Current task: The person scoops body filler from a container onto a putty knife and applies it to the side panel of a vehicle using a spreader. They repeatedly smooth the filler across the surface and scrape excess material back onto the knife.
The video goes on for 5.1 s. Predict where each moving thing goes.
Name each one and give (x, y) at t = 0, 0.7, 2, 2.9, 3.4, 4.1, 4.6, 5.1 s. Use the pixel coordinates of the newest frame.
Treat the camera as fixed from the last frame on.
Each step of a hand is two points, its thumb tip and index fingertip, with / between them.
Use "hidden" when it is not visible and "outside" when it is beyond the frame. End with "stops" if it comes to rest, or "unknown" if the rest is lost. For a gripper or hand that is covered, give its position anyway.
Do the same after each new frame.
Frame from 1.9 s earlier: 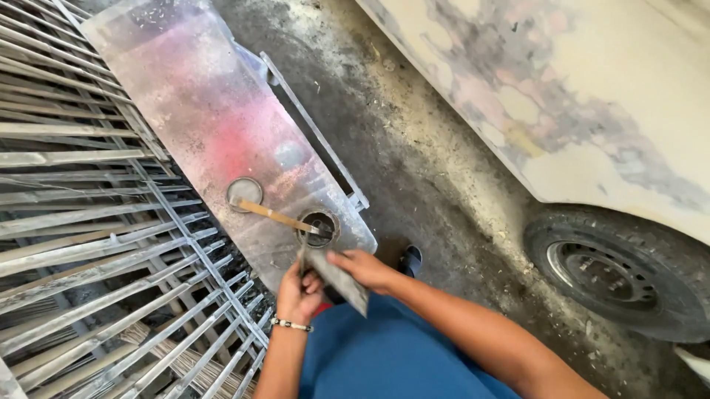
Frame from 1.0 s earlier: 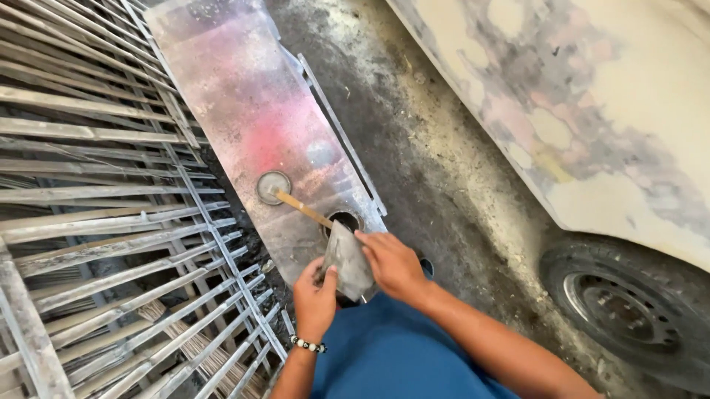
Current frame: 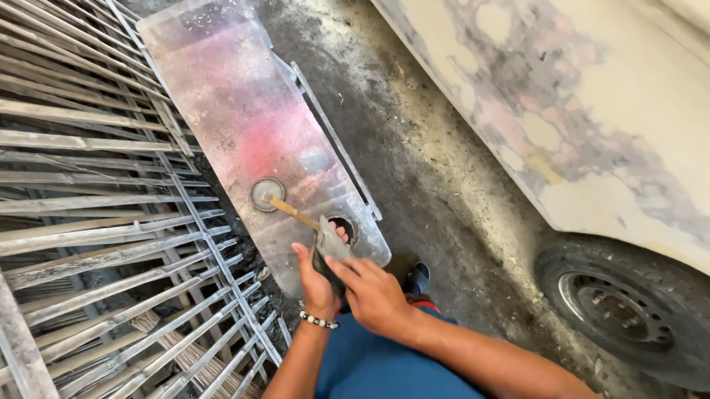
left hand: (291, 246)/(333, 225) (299, 234)/(334, 223) (298, 238)/(332, 220) (308, 255)/(336, 237) (313, 255)/(333, 236) (310, 256)/(332, 240) (295, 249)/(334, 237) (303, 255)/(334, 244)
right hand: (351, 286)/(332, 256) (346, 265)/(328, 242) (366, 287)/(343, 267) (358, 279)/(336, 260) (351, 273)/(331, 253) (353, 271)/(336, 256) (355, 276)/(333, 255) (349, 273)/(330, 251)

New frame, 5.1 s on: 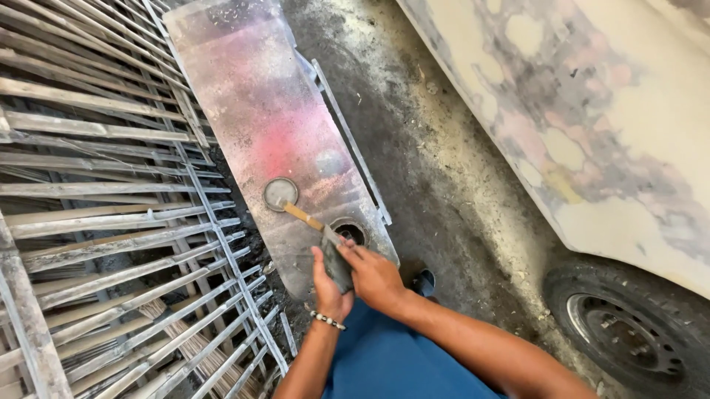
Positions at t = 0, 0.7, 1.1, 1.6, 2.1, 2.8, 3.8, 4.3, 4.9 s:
wide metal putty knife: (334, 258) (356, 269) (350, 272) (347, 274) (362, 259) (340, 293) (339, 284) (336, 277) (324, 266)
wide metal putty knife: hidden (381, 246) (396, 253) (395, 249) (397, 240) (349, 254) (389, 277) (414, 272) (446, 292)
wooden stir stick: (312, 222) (312, 222) (312, 222) (312, 222) (312, 222) (303, 206) (322, 228) (368, 227) (402, 235)
left hand: (311, 248)/(342, 240) (340, 262)/(345, 260) (337, 268)/(340, 260) (331, 266)/(333, 260) (343, 258)/(351, 260) (314, 270)/(324, 270) (315, 276)/(325, 276) (310, 272)/(316, 270) (298, 258)/(312, 260)
right hand: (355, 270)/(338, 247) (384, 238)/(387, 234) (399, 246)/(407, 239) (402, 241)/(399, 238) (404, 239)/(402, 235) (316, 223)/(319, 216) (360, 233)/(368, 233) (400, 219)/(393, 228) (461, 224)/(443, 234)

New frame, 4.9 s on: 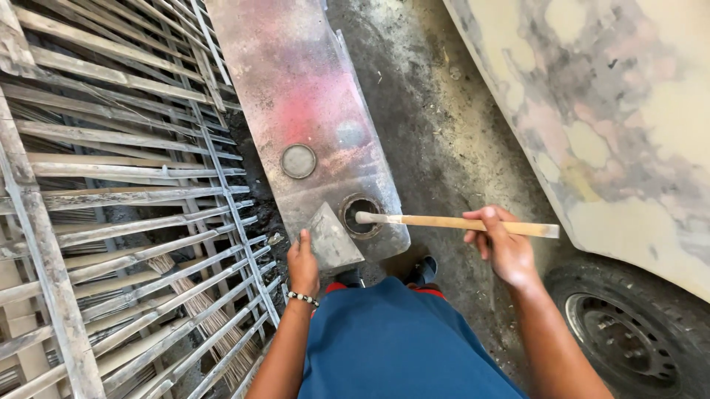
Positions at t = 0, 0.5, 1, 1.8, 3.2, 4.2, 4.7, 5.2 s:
wide metal putty knife: (330, 241) (346, 225) (357, 226) (358, 227) (333, 230) (534, 173) (633, 124) outside
wide metal putty knife: (463, 277) (506, 304) (520, 329) hidden (417, 287) (545, 305) (615, 230) (611, 148)
wooden stir stick: (449, 223) (449, 234) (452, 250) (471, 248) (389, 225) hidden hidden hidden
left hand: (303, 231)/(317, 233) (312, 213)/(331, 210) (325, 211)/(343, 211) (327, 214)/(345, 213) (293, 224)/(311, 216) (513, 130)/(532, 146) (622, 94)/(594, 127) (707, 65)/outside
right hand: (489, 210)/(466, 218) (493, 231)/(471, 231) (485, 261)/(476, 250) (499, 265)/(486, 252) (384, 239)/(392, 211) (573, 285)/(544, 293) (651, 244)/(648, 237) (627, 152)/(635, 149)

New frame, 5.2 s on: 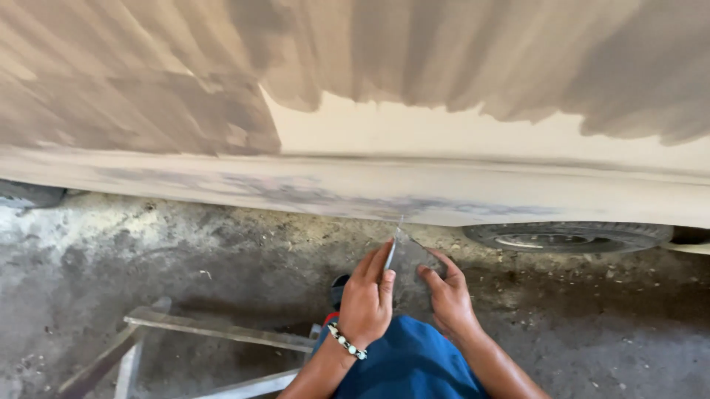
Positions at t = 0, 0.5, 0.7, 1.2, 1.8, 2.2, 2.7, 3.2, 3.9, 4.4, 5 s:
wide metal putty knife: (392, 249) (343, 230) (336, 227) (340, 242) (363, 234) (349, 227) (309, 214) (275, 195) (307, 215) (273, 230) (278, 240)
wide metal putty knife: (413, 273) (373, 257) (369, 246) (402, 230) (403, 257) (421, 272) (379, 230) (264, 182) (269, 121) (274, 61) (282, 65)
left hand: (390, 269)/(389, 240) (338, 259)/(336, 227) (322, 264)/(325, 232) (304, 223)/(326, 231) (329, 217)/(351, 221) (307, 211)/(335, 209) (269, 207)/(299, 199) (246, 202)/(282, 198) (275, 219)/(301, 216) (236, 225)/(259, 221) (243, 228)/(269, 228)
right hand: (421, 269)/(421, 251) (381, 247)/(384, 233) (384, 238)/(387, 225) (416, 244)/(428, 227) (393, 278)/(404, 245) (417, 278)/(415, 251) (387, 243)/(391, 213) (268, 222)/(252, 184) (318, 230)/(304, 205) (283, 93)/(257, 66) (284, 93)/(259, 59)

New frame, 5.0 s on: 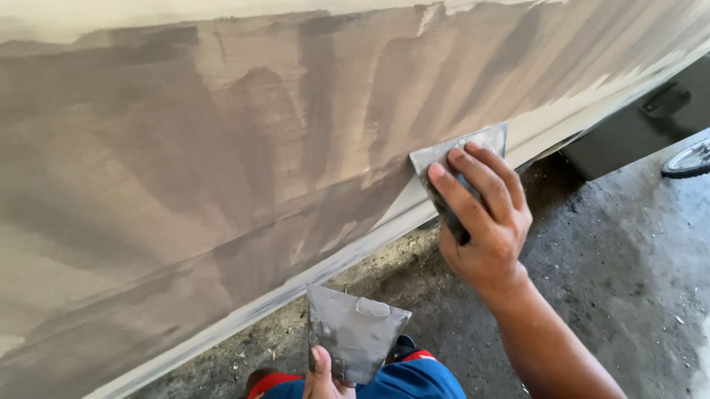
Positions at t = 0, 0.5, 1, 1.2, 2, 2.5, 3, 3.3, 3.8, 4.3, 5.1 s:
wide metal putty knife: (353, 331) (329, 342) (325, 340) (329, 337) (319, 346) (341, 328) (338, 320) (336, 321) (329, 323) (350, 318) (357, 311)
wide metal putty knife: (457, 166) (409, 225) (412, 223) (438, 175) (406, 230) (453, 173) (421, 209) (463, 147) (401, 214) (498, 132) (453, 194)
left hand: (315, 348)/(324, 327) (290, 363)/(301, 340) (288, 362)/(300, 327) (289, 360)/(301, 329) (278, 368)/(289, 334) (300, 348)/(316, 314) (299, 338)/(309, 313) (299, 341)/(307, 310) (292, 348)/(297, 312) (317, 338)/(320, 306) (322, 330)/(327, 299)
right hand: (446, 190)/(434, 170) (390, 239)/(384, 228) (418, 251)/(396, 234) (431, 205)/(417, 185) (409, 255)/(388, 240) (433, 191)/(431, 180) (422, 232)/(409, 216) (450, 176)/(438, 152) (395, 237)/(380, 222) (491, 160)/(483, 139) (449, 216)/(438, 202)

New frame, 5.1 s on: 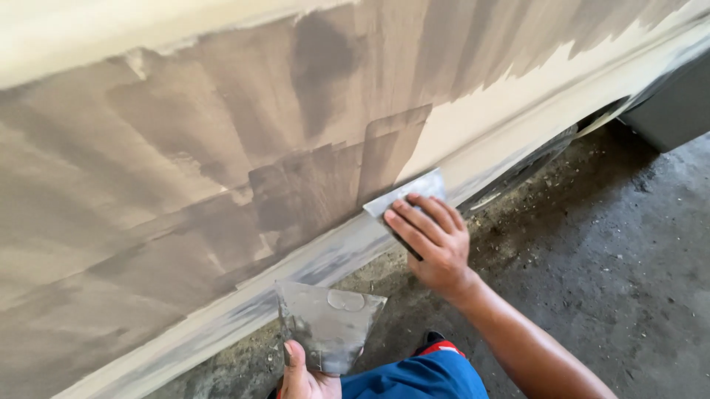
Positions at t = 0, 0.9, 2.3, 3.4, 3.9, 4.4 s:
wide metal putty knife: (330, 324) (321, 323) (320, 329) (332, 321) (332, 325) (329, 309)
wide metal putty knife: (406, 201) (392, 209) (394, 186) (407, 198) (416, 159) (416, 189)
right hand: (406, 224)/(387, 212) (397, 230)/(375, 215) (380, 206)/(364, 193) (413, 215)/(392, 203) (405, 183)/(387, 170) (413, 211)/(392, 200)

